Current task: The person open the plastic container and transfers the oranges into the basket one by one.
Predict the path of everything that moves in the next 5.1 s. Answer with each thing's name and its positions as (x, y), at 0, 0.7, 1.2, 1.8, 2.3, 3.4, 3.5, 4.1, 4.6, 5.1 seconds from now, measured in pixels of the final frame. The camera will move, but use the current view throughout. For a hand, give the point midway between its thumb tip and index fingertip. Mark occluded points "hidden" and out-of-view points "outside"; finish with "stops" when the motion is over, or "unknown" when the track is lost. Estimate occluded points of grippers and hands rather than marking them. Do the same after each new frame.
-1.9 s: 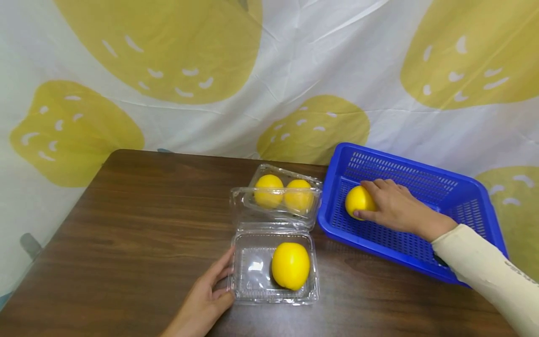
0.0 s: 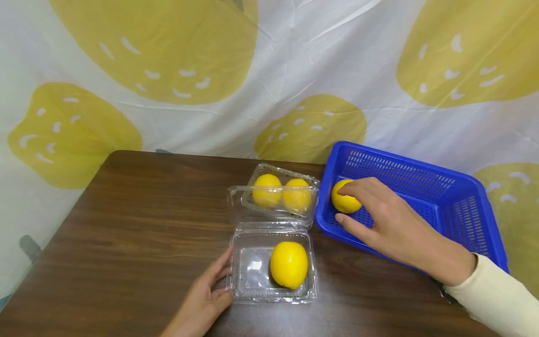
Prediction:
right hand: (337, 205) (318, 225) (310, 236) (302, 248) (297, 257) (287, 259) stops

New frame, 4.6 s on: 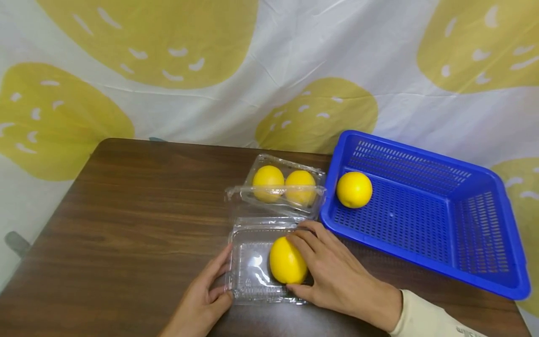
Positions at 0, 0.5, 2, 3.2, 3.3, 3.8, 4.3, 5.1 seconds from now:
orange: (289, 259) (288, 261) (308, 252) (335, 240) (337, 238) (346, 230) (353, 223) (372, 210)
right hand: (289, 256) (289, 258) (309, 250) (336, 234) (337, 233) (347, 225) (354, 218) (370, 208)

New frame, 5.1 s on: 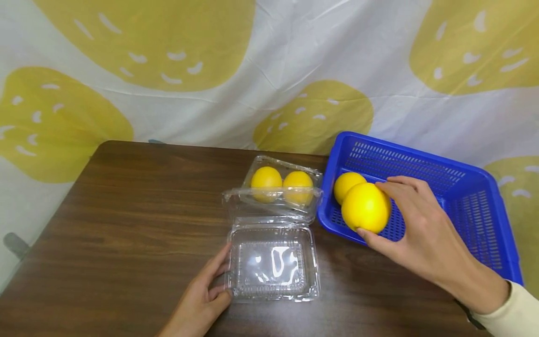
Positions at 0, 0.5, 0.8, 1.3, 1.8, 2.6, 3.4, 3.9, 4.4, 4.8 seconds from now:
orange: (366, 209) (373, 200) (375, 199) (380, 197) (382, 197) (386, 207) stops
right hand: (365, 207) (371, 200) (372, 199) (378, 199) (380, 195) (383, 186) (381, 187) (368, 195) (357, 212) (344, 232)

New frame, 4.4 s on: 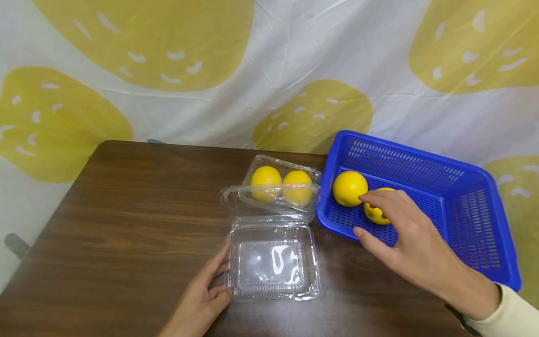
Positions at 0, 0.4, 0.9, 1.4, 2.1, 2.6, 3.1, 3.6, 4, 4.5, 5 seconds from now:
open clear plastic container: (271, 242) (271, 242) (271, 242) (271, 242) (271, 243) (261, 241) (231, 235) (203, 229) (181, 219) (165, 196) (163, 186)
left hand: (238, 261) (238, 261) (238, 262) (238, 262) (237, 262) (227, 266) (201, 267) (175, 267) (157, 252) (143, 227) (139, 216)
right hand: (356, 212) (344, 232) (333, 246) (315, 255) (317, 257) (305, 261) (279, 257) (253, 247) (232, 226) (216, 205) (213, 195)

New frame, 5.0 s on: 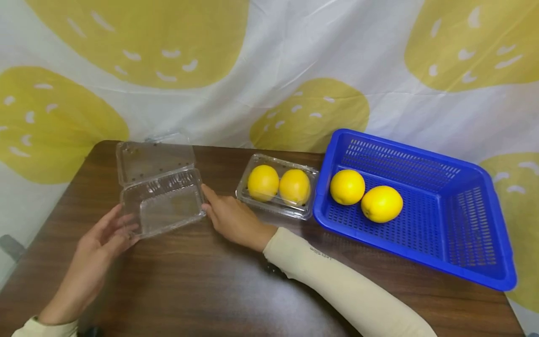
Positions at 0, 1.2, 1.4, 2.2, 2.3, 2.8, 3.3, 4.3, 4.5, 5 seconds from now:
closed clear container with two oranges: (279, 185) (279, 185) (279, 185) (279, 185) (279, 185) (279, 185) (279, 185) (274, 193) (272, 197) (268, 200)
left hand: (136, 216) (172, 230) (181, 230) (219, 235) (222, 233) (238, 224) (240, 200) (244, 212) (242, 216) (236, 184)
right hand: (210, 194) (249, 217) (255, 220) (281, 233) (286, 233) (304, 232) (304, 224) stops

